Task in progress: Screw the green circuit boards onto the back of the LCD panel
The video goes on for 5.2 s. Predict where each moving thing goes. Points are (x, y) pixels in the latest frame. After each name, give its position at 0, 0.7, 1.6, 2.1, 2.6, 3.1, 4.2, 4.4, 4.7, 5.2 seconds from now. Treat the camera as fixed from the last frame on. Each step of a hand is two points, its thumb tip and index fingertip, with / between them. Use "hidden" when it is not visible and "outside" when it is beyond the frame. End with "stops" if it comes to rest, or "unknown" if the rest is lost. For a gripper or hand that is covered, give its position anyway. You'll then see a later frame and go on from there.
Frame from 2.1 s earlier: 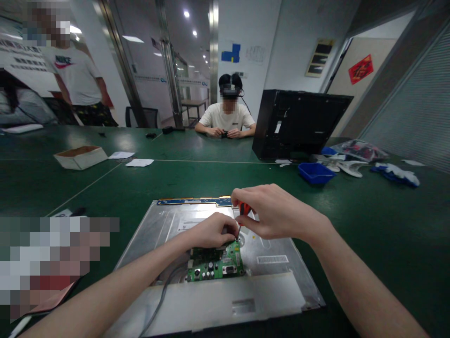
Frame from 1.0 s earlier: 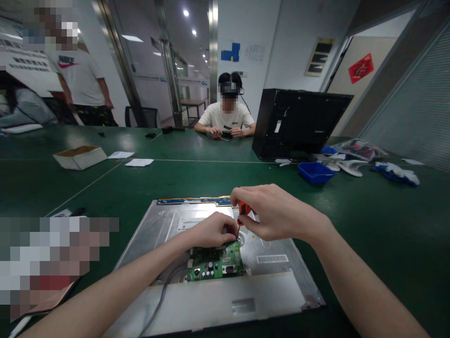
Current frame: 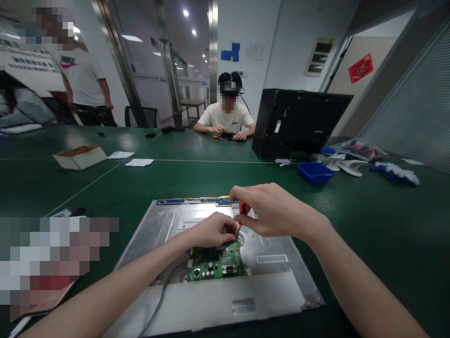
right hand: (240, 217)/(235, 205) (245, 217)/(237, 209) (239, 217)/(239, 211) (237, 215)/(241, 211) (238, 214)/(242, 212) (241, 213)/(238, 208) (240, 212)/(240, 207) (238, 215)/(241, 207) (240, 214)/(232, 205) (242, 216)/(236, 212)

